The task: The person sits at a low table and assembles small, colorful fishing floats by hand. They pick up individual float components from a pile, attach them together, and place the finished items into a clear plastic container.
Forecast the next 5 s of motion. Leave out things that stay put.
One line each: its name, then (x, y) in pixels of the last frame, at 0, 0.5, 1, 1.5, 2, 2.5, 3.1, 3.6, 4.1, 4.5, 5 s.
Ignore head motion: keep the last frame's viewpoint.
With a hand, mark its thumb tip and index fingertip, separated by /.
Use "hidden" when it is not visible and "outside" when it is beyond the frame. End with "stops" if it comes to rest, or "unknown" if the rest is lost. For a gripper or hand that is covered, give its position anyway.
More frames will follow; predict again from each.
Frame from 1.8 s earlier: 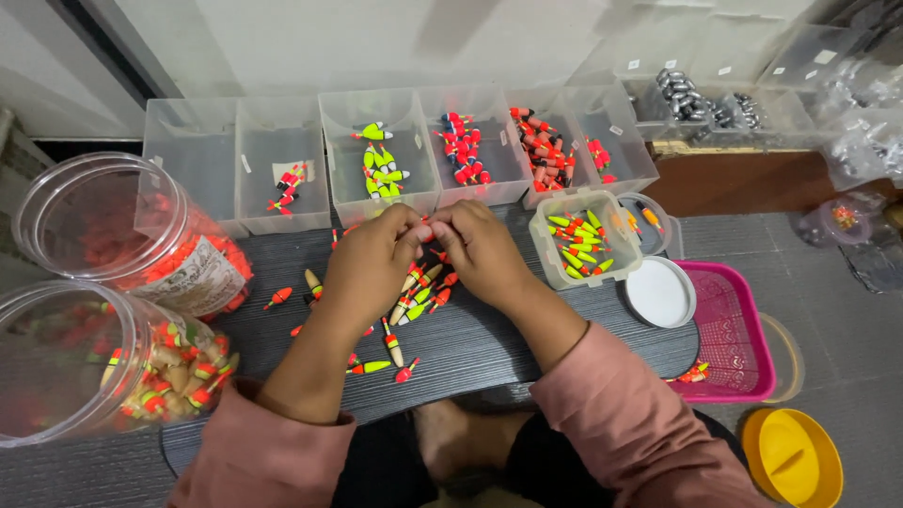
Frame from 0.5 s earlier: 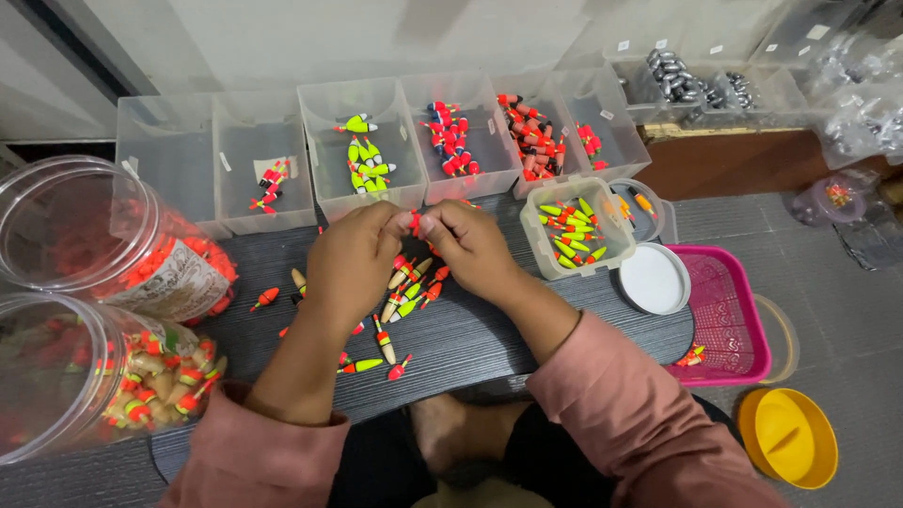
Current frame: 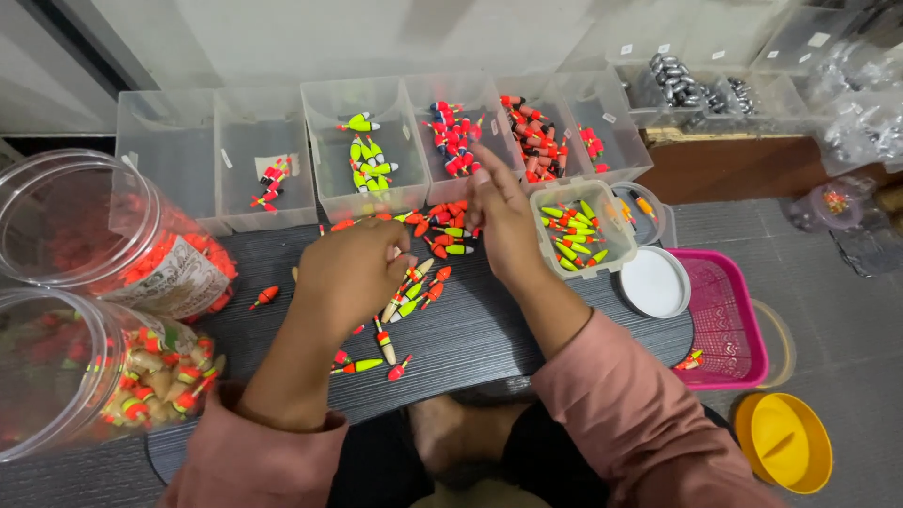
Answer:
tan float with red cap: hidden (414, 263) (415, 224) (419, 224) (412, 225) hidden hidden hidden hidden hidden hidden
yellow and white fishing float: (408, 308) (408, 308) (408, 308) (408, 308) (408, 308) (408, 308) (394, 328) (415, 231) (424, 235) (422, 229) hidden
left hand: (404, 261)/(401, 254) (396, 269)/(391, 273) (400, 232)/(401, 229) (410, 229)/(402, 233) (399, 231)/(394, 242) outside (383, 217)/(381, 215) (390, 238)/(382, 235) (401, 234)/(400, 241) (406, 233)/(406, 232) (357, 200)/(334, 188)
right hand: (480, 182)/(468, 158) (420, 276)/(419, 261) (426, 222)/(423, 226) (433, 215)/(429, 234) (428, 228)/(426, 243) (417, 316)/(409, 301) (398, 338)/(398, 306) (412, 244)/(397, 227) (428, 223)/(415, 206) (430, 220)/(418, 204) (392, 271)/(392, 250)

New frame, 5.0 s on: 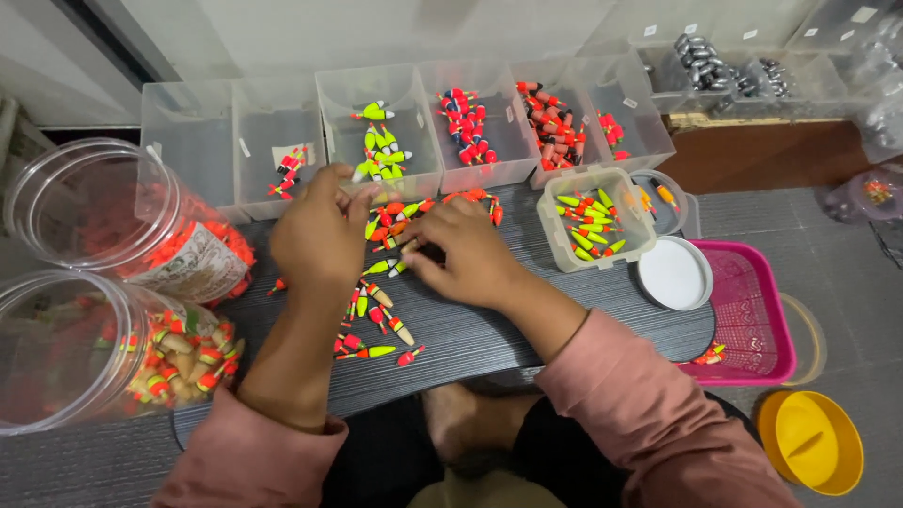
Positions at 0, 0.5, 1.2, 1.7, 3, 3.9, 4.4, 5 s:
yellow and white fishing float: (381, 267) (397, 261) (412, 219) (414, 214) hidden hidden hidden hidden
yellow and white fishing float: hidden hidden hidden hidden (399, 235) (416, 213) (414, 218) hidden
left hand: (371, 190)/(348, 177) (403, 230)/(400, 215) (416, 222)/(413, 225) (418, 216)/(411, 205) (397, 219)/(395, 206) (397, 209)/(404, 216) (397, 210)/(402, 222) (363, 185)/(369, 189)
right hand: (405, 261)/(406, 240) (410, 265)/(413, 251) (433, 220)/(429, 230) (440, 209)/(437, 224) (401, 247)/(408, 236) (419, 226)/(421, 206) (423, 225)/(419, 215) (428, 219)/(422, 208)

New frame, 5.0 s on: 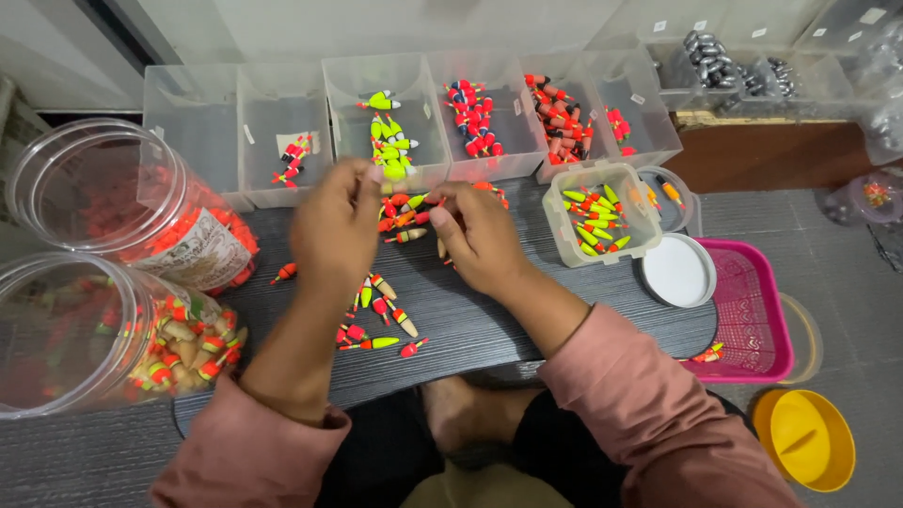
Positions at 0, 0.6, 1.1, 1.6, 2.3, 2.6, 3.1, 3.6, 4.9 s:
yellow and white fishing float: hidden hidden (415, 226) (412, 211) (425, 207) (423, 210) (427, 211) (367, 155) hidden
yellow and white fishing float: hidden hidden hidden hidden hidden hidden hidden (376, 219) (422, 212)
left hand: (373, 175)/(379, 179) (395, 207)/(398, 189) (400, 232)/(403, 222) (401, 219)/(404, 208) (413, 207)/(416, 212) (413, 201)/(412, 212) (419, 209)/(418, 207) (359, 169)/(355, 153) (413, 216)/(408, 208)
right hand: (438, 210)/(431, 200) (435, 229)/(425, 201) (429, 237)/(425, 214) (430, 211)/(427, 206) (444, 201)/(440, 213) (439, 208)/(440, 215) (440, 206)/(439, 216) (446, 198)/(441, 180) (434, 211)/(436, 224)

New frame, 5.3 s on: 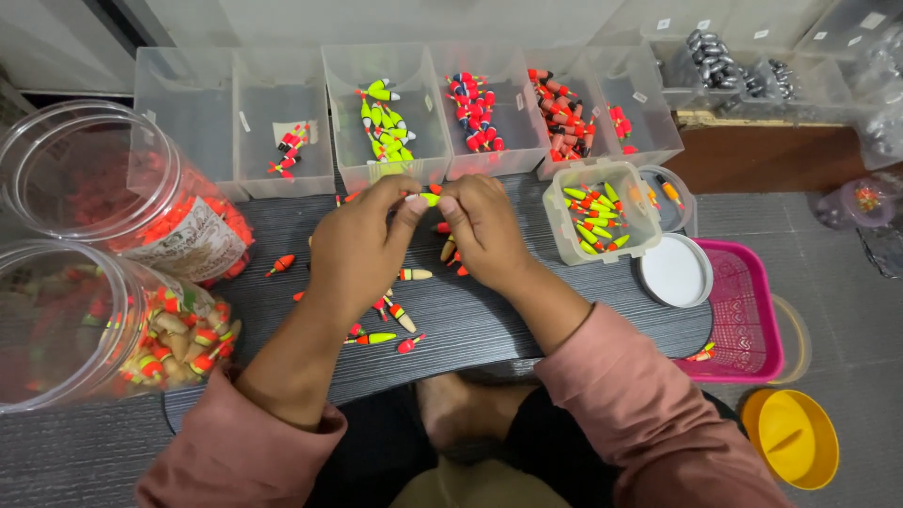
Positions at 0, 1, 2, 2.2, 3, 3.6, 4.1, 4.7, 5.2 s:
slim orange fishing float: hidden hidden (397, 236) (411, 213) (421, 205) (637, 143) hidden hidden hidden
tan float with red cap: (447, 250) (447, 250) (447, 250) (447, 250) (447, 250) (447, 250) (447, 250) (437, 234) (428, 221)
left hand: (417, 202)/(417, 199) (416, 200)/(419, 223) (381, 234)/(371, 235) (384, 224)/(392, 219) (398, 204)/(404, 202) (430, 242)/(438, 222) (417, 239)/(422, 225) (422, 248)/(420, 238) (405, 230)/(408, 225)
right hand: (444, 198)/(441, 211) (442, 205)/(442, 213) (407, 243)/(406, 225) (420, 219)/(420, 204) (428, 216)/(427, 201) (636, 170)/(640, 156) (619, 183)/(613, 169) (448, 241)/(440, 228) (442, 221)/(422, 206)

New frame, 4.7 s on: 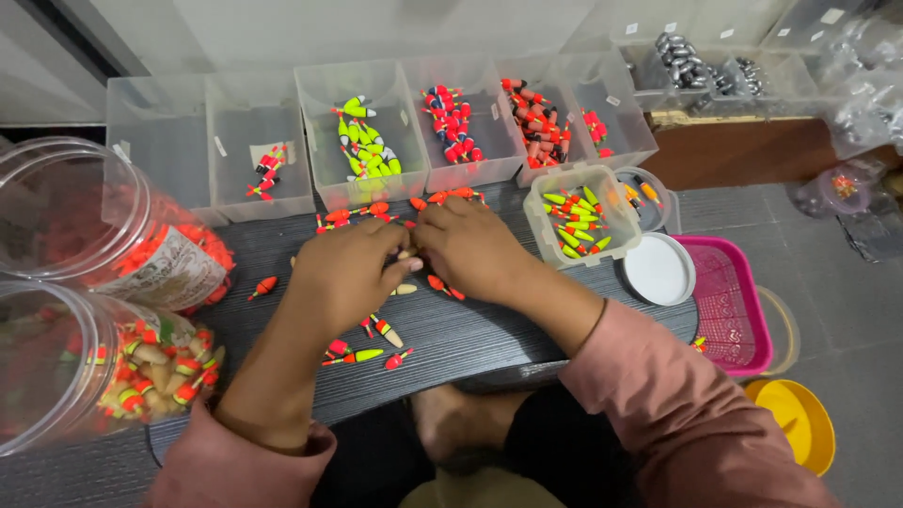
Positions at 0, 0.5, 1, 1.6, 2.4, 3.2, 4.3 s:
red-orange oval fishing float: hidden (440, 281) (440, 281) (440, 281) (443, 271) (424, 227) (432, 227)
left hand: (404, 263)/(402, 253) (387, 246)/(390, 241) (403, 238)/(408, 227) (414, 240)/(411, 230) unknown
right hand: (432, 253)/(423, 241) (423, 235)/(401, 222) (431, 224)/(408, 207) (441, 215)/(421, 201) (425, 273)/(426, 267) (437, 223)/(432, 229) (443, 218)/(439, 230)

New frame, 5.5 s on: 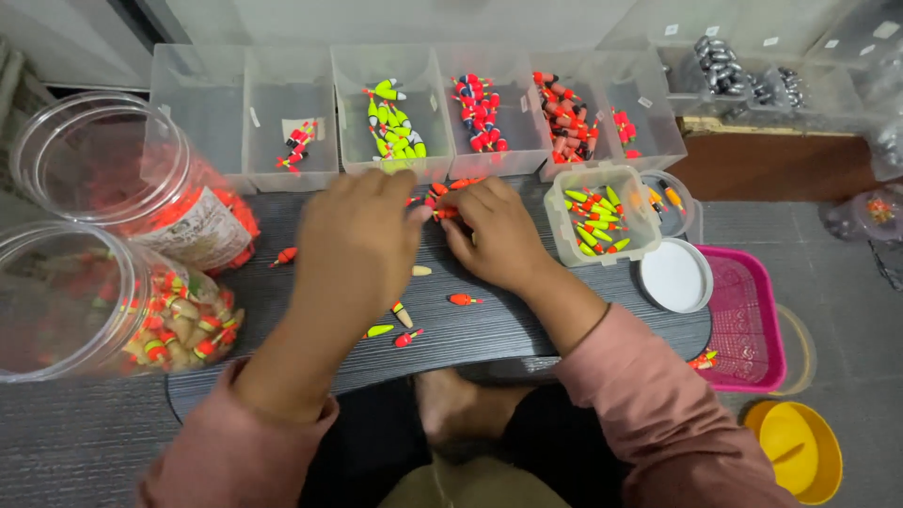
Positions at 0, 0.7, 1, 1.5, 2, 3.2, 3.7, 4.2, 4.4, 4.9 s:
left hand: (421, 213)/(410, 185) (434, 204)/(440, 211) (437, 208)/(439, 217) (443, 210)/(443, 222) (440, 209)/(441, 212) (425, 215)/(422, 219) (437, 205)/(440, 213) stops
right hand: (445, 224)/(443, 205) (444, 212)/(441, 194) (453, 209)/(446, 206) (464, 206)/(454, 208) (468, 201)/(455, 204) (445, 216)/(435, 194) (450, 215)/(451, 200) stops

